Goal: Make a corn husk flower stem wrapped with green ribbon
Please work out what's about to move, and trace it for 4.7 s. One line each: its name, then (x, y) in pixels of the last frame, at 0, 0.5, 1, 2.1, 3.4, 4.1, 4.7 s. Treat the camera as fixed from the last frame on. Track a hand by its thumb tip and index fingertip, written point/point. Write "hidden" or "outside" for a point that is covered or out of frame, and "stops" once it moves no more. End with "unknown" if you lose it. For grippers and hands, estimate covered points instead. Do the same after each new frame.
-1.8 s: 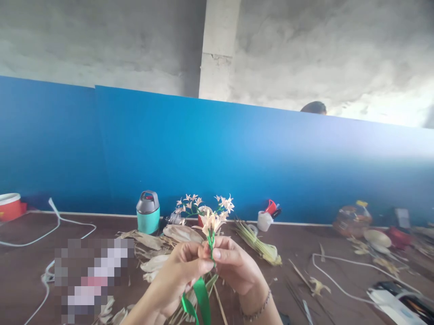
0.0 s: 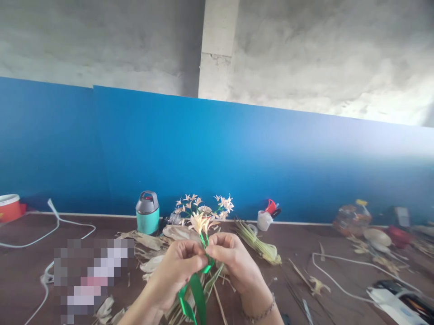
left hand: (209, 257)/(201, 264) (213, 254)/(209, 260) (210, 256)/(199, 263) (211, 264)/(203, 274) (209, 258)/(205, 266) (209, 260)/(201, 265) (216, 266)/(208, 272)
right hand: (205, 249)/(212, 253) (207, 245)/(207, 248) (211, 241)/(212, 256) (205, 253)/(212, 262) (206, 249)/(209, 253) (207, 245)/(210, 255) (210, 253)/(209, 263)

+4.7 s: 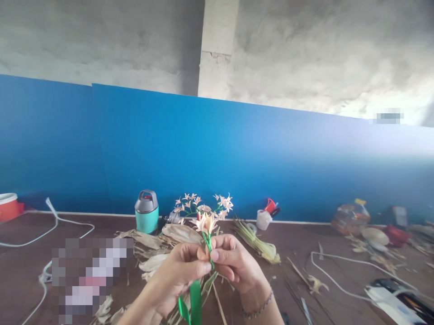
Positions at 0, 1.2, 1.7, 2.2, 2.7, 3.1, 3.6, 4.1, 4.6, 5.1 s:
corn husk flower sprig with green stem: (207, 235) (212, 240) (210, 240) (210, 240) (209, 243) (209, 245) (211, 239) (205, 234) stops
green satin ribbon: (195, 295) (198, 306) (198, 301) (193, 296) (195, 307) (210, 292) (213, 289) (213, 293) (207, 301) (210, 294)
left hand: (215, 265)/(207, 271) (212, 276)/(210, 277) (210, 262)/(206, 269) (206, 261)/(200, 272) (208, 267)/(207, 274) (208, 274)/(203, 281) (211, 268)/(206, 273) (204, 260)/(201, 262) (210, 266)/(203, 269) (207, 261)/(205, 269)
right hand: (209, 252)/(208, 262) (215, 262)/(212, 269) (206, 254)/(213, 259) (206, 256)/(215, 264) (207, 262)/(215, 268) (205, 264)/(215, 269) (207, 256)/(214, 263) (212, 243)/(212, 257) (207, 252)/(205, 260) (204, 245)/(212, 257)

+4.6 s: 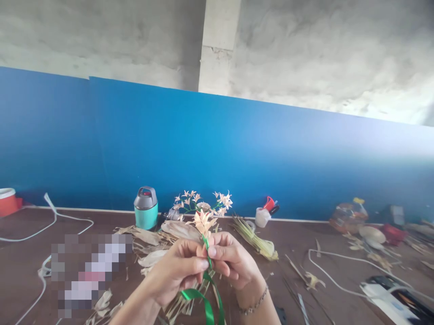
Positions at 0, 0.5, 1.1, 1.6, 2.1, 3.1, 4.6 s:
green satin ribbon: (205, 297) (209, 291) (210, 293) (212, 292) (208, 294) (209, 291) (210, 281)
right hand: (207, 249)/(204, 257) (203, 243)/(211, 253) (202, 246)/(211, 252) (211, 253)/(207, 264) (205, 247)/(211, 258) (209, 248)/(204, 259) (207, 245)/(213, 254)

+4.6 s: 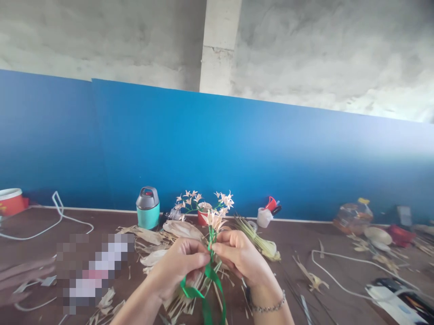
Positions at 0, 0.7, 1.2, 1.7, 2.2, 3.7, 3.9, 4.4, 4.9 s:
green satin ribbon: (211, 281) (210, 280) (207, 287) (206, 294) (213, 284) (210, 282) (209, 283) (206, 285) (205, 287)
right hand: (208, 244)/(214, 253) (208, 243)/(214, 253) (210, 244)/(216, 252) (208, 245)/(214, 254) (210, 242)/(207, 253) (204, 238)/(214, 246) (203, 241)/(213, 249) (202, 246)/(217, 252) (201, 253)/(215, 256)

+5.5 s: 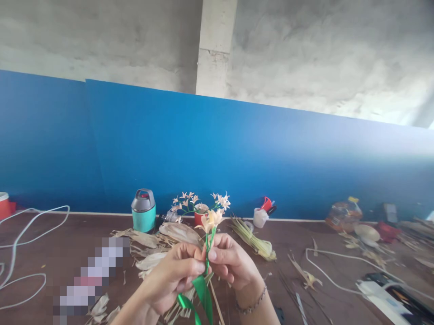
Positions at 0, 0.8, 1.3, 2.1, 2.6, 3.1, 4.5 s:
corn husk flower sprig with green stem: (210, 234) (205, 229) (205, 229) (206, 227) (207, 225) (196, 219) (208, 236)
green satin ribbon: (201, 290) (207, 290) (206, 284) (201, 282) (203, 279) (202, 275) (202, 293)
left hand: (205, 266)/(200, 268) (207, 254)/(205, 265) (207, 256)/(202, 266) (207, 256)/(199, 257) (206, 253)/(199, 255) (204, 241)/(200, 251) (209, 267)/(203, 274)
right hand: (209, 252)/(205, 260) (201, 239)/(209, 249) (200, 242)/(208, 250) (207, 229)/(211, 236) (208, 227)/(212, 237) (200, 234)/(200, 236) (206, 259)/(210, 260)

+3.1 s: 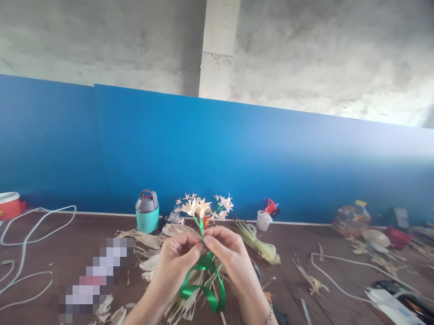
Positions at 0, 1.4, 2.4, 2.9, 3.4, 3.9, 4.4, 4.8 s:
corn husk flower sprig with green stem: (199, 221) (211, 238) (213, 244) (214, 240) (210, 233) stops
green satin ribbon: (205, 277) (206, 295) (205, 297) (207, 295) (195, 301) (204, 298) (194, 301) (197, 300)
left hand: (207, 243)/(204, 253) (212, 269)/(206, 277) (208, 272)/(204, 276) (211, 269)/(207, 273) (208, 261)/(203, 267) (211, 266)/(205, 268) (208, 264)/(203, 268) (208, 263)/(202, 267)
right hand: (204, 236)/(203, 238) (209, 261)/(213, 262) (214, 266)/(217, 271) (215, 263)/(217, 265) (209, 257)/(211, 256) (211, 255)/(211, 260) (206, 254)/(214, 259) (205, 253)/(213, 257)

